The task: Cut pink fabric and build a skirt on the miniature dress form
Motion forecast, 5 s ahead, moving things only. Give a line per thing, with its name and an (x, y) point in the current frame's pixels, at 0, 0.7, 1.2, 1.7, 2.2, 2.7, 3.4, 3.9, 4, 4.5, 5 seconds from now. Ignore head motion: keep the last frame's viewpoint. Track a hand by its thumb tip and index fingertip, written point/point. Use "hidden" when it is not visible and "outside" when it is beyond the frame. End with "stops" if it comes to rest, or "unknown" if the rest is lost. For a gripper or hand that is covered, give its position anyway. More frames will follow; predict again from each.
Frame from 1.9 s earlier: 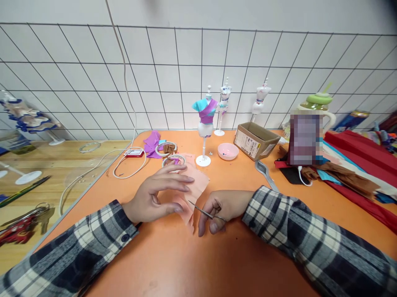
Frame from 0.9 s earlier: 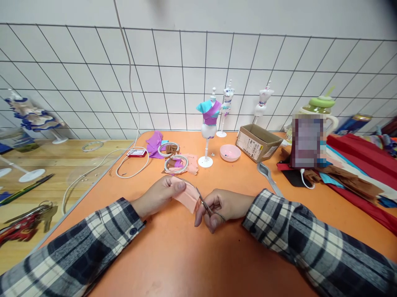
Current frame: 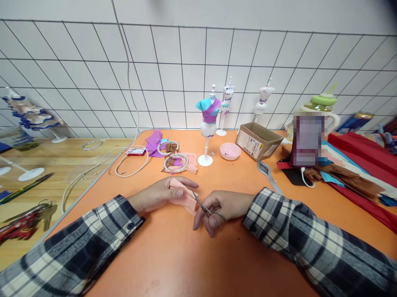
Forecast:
pink fabric piece: (184, 196) (181, 198) (179, 202) (183, 191) (180, 194) (178, 199) (184, 189) (184, 194) (184, 194) (180, 204) (178, 208)
left hand: (186, 195)/(195, 194) (188, 201)/(196, 187) (189, 197)/(195, 200) (188, 188)/(195, 188) (187, 189)/(192, 203) (188, 201)/(192, 205) (183, 177)/(186, 184) (189, 192)/(191, 186) (191, 194)/(192, 187) (191, 206)/(190, 201) (192, 207)/(192, 200)
right hand: (208, 226)/(193, 231) (207, 229)/(194, 228) (205, 232)/(194, 227) (204, 224)/(193, 221) (205, 224)/(193, 225) (207, 218)/(195, 231) (209, 218)/(194, 221) (203, 224)/(192, 228) (203, 226)/(192, 228) (209, 232)/(198, 240) (208, 232)/(196, 239)

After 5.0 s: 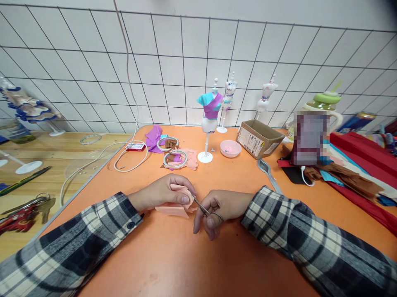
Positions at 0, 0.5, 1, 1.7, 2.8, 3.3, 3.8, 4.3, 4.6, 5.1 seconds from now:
pink fabric piece: (177, 204) (178, 208) (177, 206) (174, 204) (178, 203) (171, 199) (171, 200) (172, 204) stops
small metal scissors: (205, 210) (204, 209) (204, 206) (203, 205) (204, 207) (203, 207) (203, 207) (204, 203) stops
left hand: (191, 203)/(192, 196) (194, 206)/(190, 203) (192, 202)/(188, 197) (192, 198)/(188, 195) (193, 200)/(187, 195) (188, 189)/(186, 188) (188, 197)/(187, 194) (193, 195)/(189, 194) (193, 187)/(189, 192) (192, 196)/(190, 193)
right hand: (207, 228)/(195, 234) (208, 223)/(198, 237) (206, 222)/(205, 230) (205, 217)/(201, 230) (204, 223)/(203, 230) (199, 224)/(201, 226) (196, 223)/(200, 225) (204, 214)/(201, 228) stops

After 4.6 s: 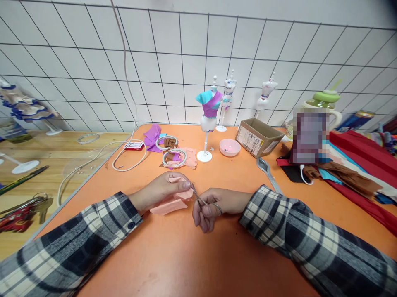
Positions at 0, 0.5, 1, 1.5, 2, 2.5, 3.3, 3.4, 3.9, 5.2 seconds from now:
pink fabric piece: (172, 201) (173, 203) (175, 206) (174, 206) (175, 206) (175, 207) (176, 207) (177, 205) (179, 207) (181, 202)
left hand: (192, 186)/(188, 191) (191, 195)/(189, 192) (191, 201)/(190, 197) (192, 197)/(189, 195) (194, 198)/(187, 196) (194, 201)/(185, 198) (194, 199)/(188, 197) (193, 194)/(189, 193) (193, 197)/(189, 199) (192, 191)/(189, 192)

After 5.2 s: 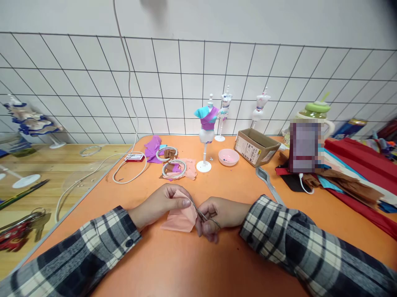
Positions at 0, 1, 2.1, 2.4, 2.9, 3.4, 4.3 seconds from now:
pink fabric piece: (181, 215) (182, 218) (180, 220) (181, 218) (183, 222) (183, 226) (187, 196)
small metal scissors: (204, 218) (204, 219) (202, 219) (202, 216) (201, 217) (201, 217) (214, 184)
left hand: (191, 204)/(189, 204) (192, 206)/(187, 211) (191, 205)/(185, 211) (191, 202)/(193, 198) (193, 205)/(190, 209) (194, 211)/(190, 213) (180, 201)/(188, 201)
right hand: (202, 233)/(200, 235) (200, 235)/(199, 236) (199, 234)/(195, 234) (197, 234)/(197, 233) (200, 234)/(199, 233) (200, 233)/(201, 234) (210, 195)/(212, 183)

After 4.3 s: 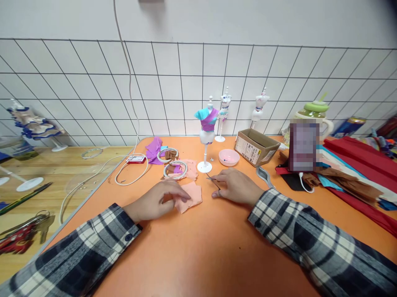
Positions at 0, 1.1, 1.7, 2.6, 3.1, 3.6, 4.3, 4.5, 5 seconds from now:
pink fabric piece: (189, 196) (200, 202) (195, 205) (204, 210) stops
small metal scissors: (215, 184) (218, 193) hidden hidden hidden hidden hidden hidden hidden
white tape roll: (176, 170) (176, 170) (176, 170) (170, 162) (175, 173) (170, 168) (141, 164) (143, 185) (141, 186)
ragged pink fabric offcut: hidden hidden (190, 192) (175, 181) (179, 186) (179, 186) (179, 186) (179, 186) (181, 181)
left hand: (182, 201)/(190, 201) (188, 216)/(196, 221) (178, 190)/(185, 187) (177, 172)/(176, 173) (172, 184)/(173, 181) (173, 182)/(174, 178) (151, 170)/(142, 175) (151, 189)/(141, 195) (179, 183)/(182, 183)
right hand: (212, 195)/(213, 184) (209, 192)/(214, 189) (205, 186)/(201, 187) (191, 177)/(192, 174) (190, 175)/(186, 176) (182, 176)/(183, 170) (181, 181)/(185, 176) (181, 182)/(186, 178) (184, 180)/(186, 175)

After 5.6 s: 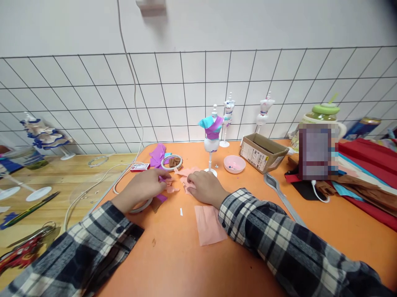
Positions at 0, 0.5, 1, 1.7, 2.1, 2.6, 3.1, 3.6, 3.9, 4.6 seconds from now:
white tape roll: (140, 204) (140, 204) (140, 204) (144, 197) (152, 186) (157, 185) stops
white tape roll: (172, 163) (173, 162) (181, 171) (181, 172) (179, 173) (183, 169) stops
crumpled purple fabric: (158, 155) (158, 155) (158, 155) (158, 155) (158, 155) (158, 155) (158, 155) (158, 155) (158, 155) (172, 158)
ragged pink fabric offcut: (171, 186) (172, 192) (172, 192) (172, 192) (173, 183) (175, 172) (171, 178) (173, 181) stops
left hand: (161, 179)/(168, 176) (170, 170)/(171, 169) (171, 180)/(179, 181) (152, 203)/(148, 202) (168, 189)/(162, 188) (177, 195)/(176, 187) (168, 189)/(171, 189) (179, 192)/(179, 184) (172, 179)/(170, 174) (169, 171)/(172, 169)
right hand: (189, 188)/(191, 183) (189, 187)/(191, 183) (190, 189)/(188, 185) (189, 195)/(185, 194) (180, 184)/(177, 182) (182, 183)/(178, 180) (182, 183)/(178, 177) (185, 178)/(179, 176) (184, 180)/(180, 181) (183, 181)/(179, 180)

